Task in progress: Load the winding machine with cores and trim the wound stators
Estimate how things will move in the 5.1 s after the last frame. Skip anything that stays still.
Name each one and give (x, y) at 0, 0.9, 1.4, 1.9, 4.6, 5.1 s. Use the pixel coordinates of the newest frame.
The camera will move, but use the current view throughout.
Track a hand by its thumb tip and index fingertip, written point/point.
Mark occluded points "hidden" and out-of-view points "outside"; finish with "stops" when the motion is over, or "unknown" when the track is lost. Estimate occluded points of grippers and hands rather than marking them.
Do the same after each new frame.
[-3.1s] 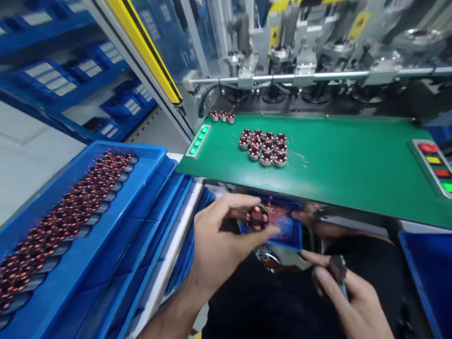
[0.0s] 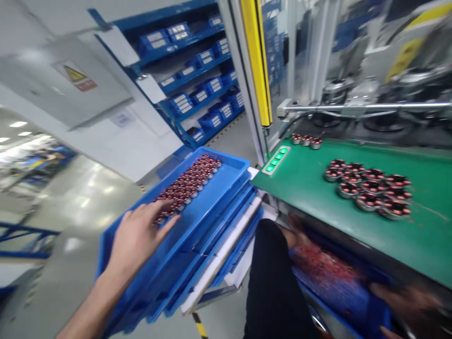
copper-wound stator: (332, 174) (302, 171) outside outside hidden hidden
left hand: (183, 216)/(177, 209) (319, 178)/(310, 166) outside outside (218, 220)/(212, 211) (337, 172)/(339, 145)

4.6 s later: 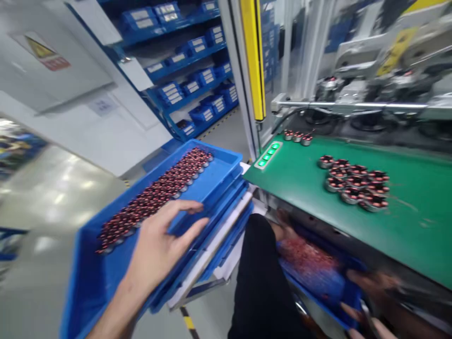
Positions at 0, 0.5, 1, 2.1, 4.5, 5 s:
copper-wound stator: (326, 162) (326, 162) (317, 221) outside hidden hidden
left hand: (207, 215)/(202, 206) (325, 168)/(328, 142) (332, 233)/(315, 204) outside/(382, 329) (160, 230)/(157, 221) (334, 192)/(322, 183)

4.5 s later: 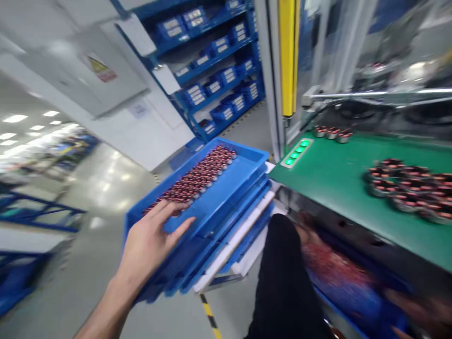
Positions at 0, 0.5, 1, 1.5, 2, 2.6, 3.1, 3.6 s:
copper-wound stator: (382, 187) (382, 187) (363, 217) outside outside outside outside outside
left hand: (194, 217)/(191, 209) (379, 195)/(365, 184) (393, 231)/(372, 208) outside outside outside outside outside

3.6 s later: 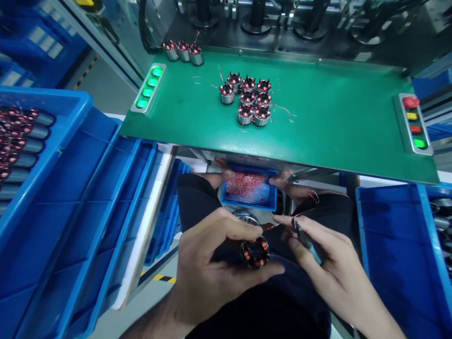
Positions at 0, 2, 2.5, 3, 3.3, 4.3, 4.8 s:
cutting pliers with teal handles: (304, 237) hidden hidden hidden (336, 235) (363, 228) (347, 250)
copper-wound stator: (227, 93) (227, 93) (227, 93) (201, 174) (241, 233) (277, 254) (252, 246)
left hand: (283, 263)/(261, 237) (13, 254)/outside (230, 107)/(201, 84) (233, 181)/(201, 165) (284, 249)/(259, 225) (302, 278)/(290, 242) (283, 260)/(257, 229)

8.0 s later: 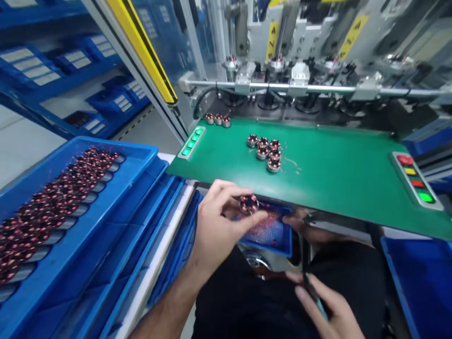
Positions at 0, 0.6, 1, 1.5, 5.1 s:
cutting pliers with teal handles: (311, 287) (342, 276) (360, 293) (374, 267) hidden
copper-wound stator: (249, 204) (276, 285) (281, 293) (265, 288) hidden
copper-wound stator: (252, 141) (252, 141) (252, 141) (252, 141) (236, 196)
left hand: (266, 211)/(254, 193) (319, 303)/(285, 272) (323, 312)/(291, 287) (313, 325)/(264, 284) (255, 198)/(238, 182)
right hand: (296, 284)/(287, 272) (292, 269)/(290, 260) (297, 273)/(299, 280) (333, 270)/(327, 266) unknown

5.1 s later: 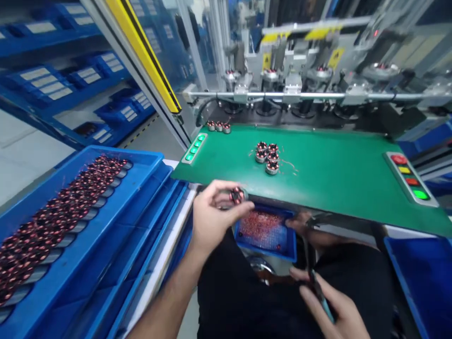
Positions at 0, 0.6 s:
copper-wound stator: (237, 196) (285, 278)
left hand: (254, 197)/(238, 183) (313, 302)/(294, 268)

